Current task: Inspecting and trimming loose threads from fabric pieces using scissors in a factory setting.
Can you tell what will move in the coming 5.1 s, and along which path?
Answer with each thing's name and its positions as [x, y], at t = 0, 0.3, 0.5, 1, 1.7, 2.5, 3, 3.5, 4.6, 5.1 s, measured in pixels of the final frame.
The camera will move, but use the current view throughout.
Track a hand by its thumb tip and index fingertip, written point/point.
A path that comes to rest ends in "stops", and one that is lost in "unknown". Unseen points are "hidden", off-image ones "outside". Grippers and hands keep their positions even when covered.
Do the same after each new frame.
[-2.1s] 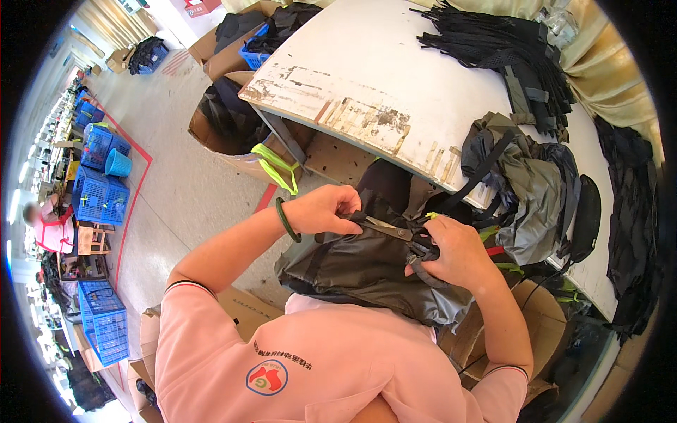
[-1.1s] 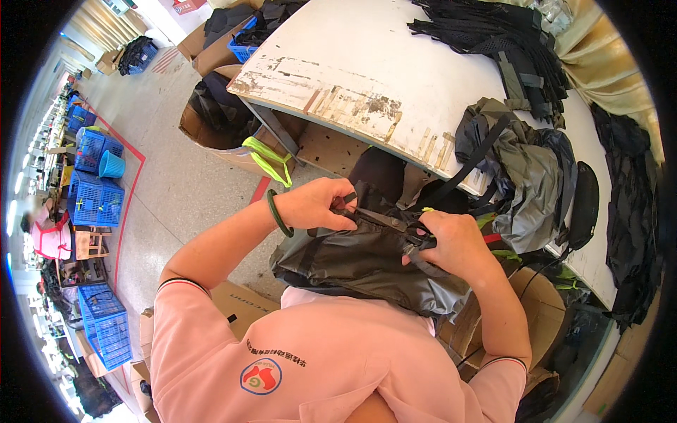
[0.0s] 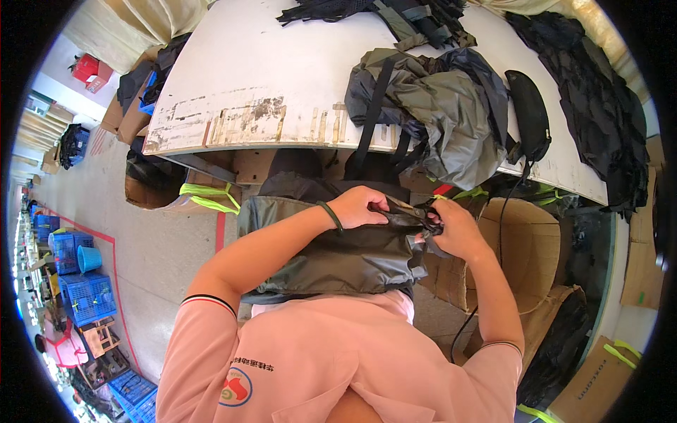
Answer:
metal scissors with wrapped handles: [418, 216] [430, 222] [430, 224] [426, 225] [431, 228] [422, 268] [401, 277] [449, 239] [456, 232] [491, 160]
olive and black fabric bag: [336, 252] [336, 250] [335, 251] [335, 252] [336, 251] [340, 243] [330, 244] [326, 226] [287, 221] [154, 162]
left hand: [385, 222]/[382, 214] [388, 229]/[384, 223] [388, 230]/[384, 224] [387, 231]/[383, 225] [386, 234]/[382, 227] [317, 208]/[316, 197] [254, 305]/[247, 283] [262, 279]/[258, 272] [175, 203]/[175, 199] [139, 105]/[134, 97]
right hand: [424, 235]/[436, 215] [446, 242]/[454, 222] [450, 238]/[455, 224] [432, 250]/[450, 226] [446, 244]/[454, 230] [424, 282]/[419, 266] [397, 291]/[394, 274] [434, 255]/[439, 244] [440, 243]/[448, 235] [469, 162]/[484, 156]

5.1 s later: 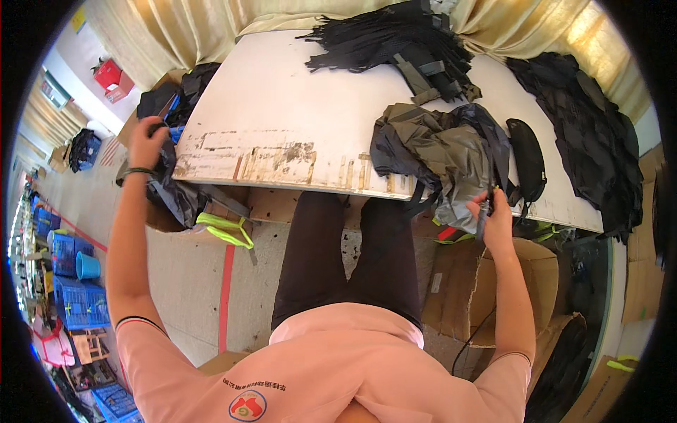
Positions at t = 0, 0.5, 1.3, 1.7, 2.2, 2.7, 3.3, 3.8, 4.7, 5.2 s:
metal scissors with wrapped handles: [490, 203] [479, 202] [401, 150] [376, 144] [514, 162] [462, 261] [392, 270] [434, 250] [416, 233] [364, 242]
olive and black fabric bag: [442, 157] [442, 155] [314, 127] [296, 145] [325, 169] [353, 275] [340, 267] [347, 268] [336, 273] [321, 281]
left hand: [165, 130]/[160, 121] [378, 151]/[377, 126] [276, 185]/[271, 178] [232, 173]/[214, 165] [188, 192]/[177, 191] [276, 245]/[270, 237] [259, 279]/[263, 267] [260, 259]/[256, 257] [260, 255]/[259, 243] [288, 260]/[292, 250]
right hand: [471, 206]/[484, 200] [475, 208]/[485, 201] [382, 162]/[402, 154] [369, 156]/[378, 144] [492, 173]/[507, 162] [452, 277]/[457, 267] [395, 277]/[394, 264] [425, 267]/[431, 253] [414, 255]/[414, 245] [366, 267]/[380, 234]

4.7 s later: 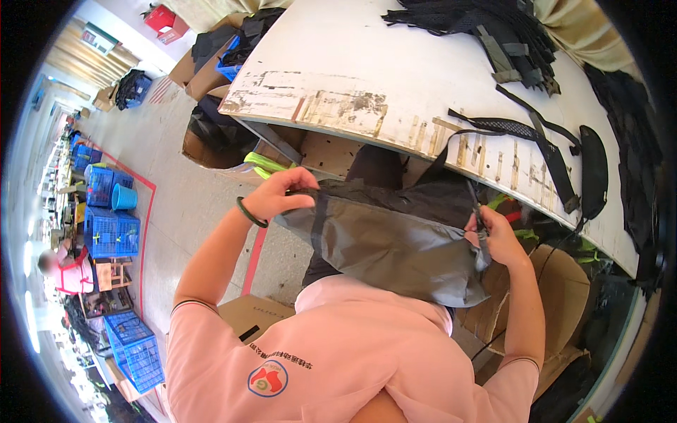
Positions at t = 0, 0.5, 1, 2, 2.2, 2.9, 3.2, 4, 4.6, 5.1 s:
metal scissors with wrapped handles: [478, 217] [426, 212] [398, 210] [500, 236] [480, 270] [507, 238] [512, 237] [492, 230] [494, 232] [472, 243]
olive and black fabric bag: [389, 238] [375, 243] [372, 248] [399, 226] [392, 219] [403, 207] [393, 221] [393, 225] [389, 227] [403, 221]
left hand: [311, 202]/[312, 189] [342, 213]/[348, 203] [347, 217]/[353, 204] [321, 182]/[325, 173] [320, 161]/[323, 154] [329, 206]/[331, 199] [325, 183]/[327, 191] [341, 219]/[344, 220] [327, 206]/[338, 214] [382, 222]/[384, 207]
right hand: [471, 239]/[473, 228] [422, 239]/[445, 207] [406, 232]/[424, 204] [485, 254]/[502, 244] [464, 284]/[477, 268] [489, 247]/[500, 239] [492, 247]/[504, 239] [481, 245]/[490, 236] [480, 243]/[491, 235] [468, 256]/[471, 237]

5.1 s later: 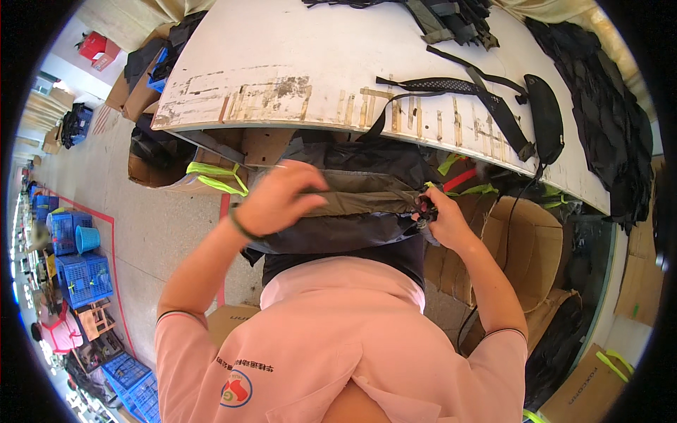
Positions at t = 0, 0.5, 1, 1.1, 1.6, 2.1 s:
metal scissors with wrapped handles: [425, 207] [437, 206] [444, 216] [440, 219] [439, 227] [444, 229]
left hand: [322, 204]/[321, 188] [396, 214]/[396, 211] [397, 229]/[398, 223] [394, 233]/[395, 225] [399, 230]/[398, 224] [401, 227]/[399, 222]
right hand: [424, 221]/[423, 201] [429, 222]/[432, 207] [441, 234]/[449, 209] [448, 238]/[456, 213] [461, 244]/[459, 226] [459, 245]/[464, 228]

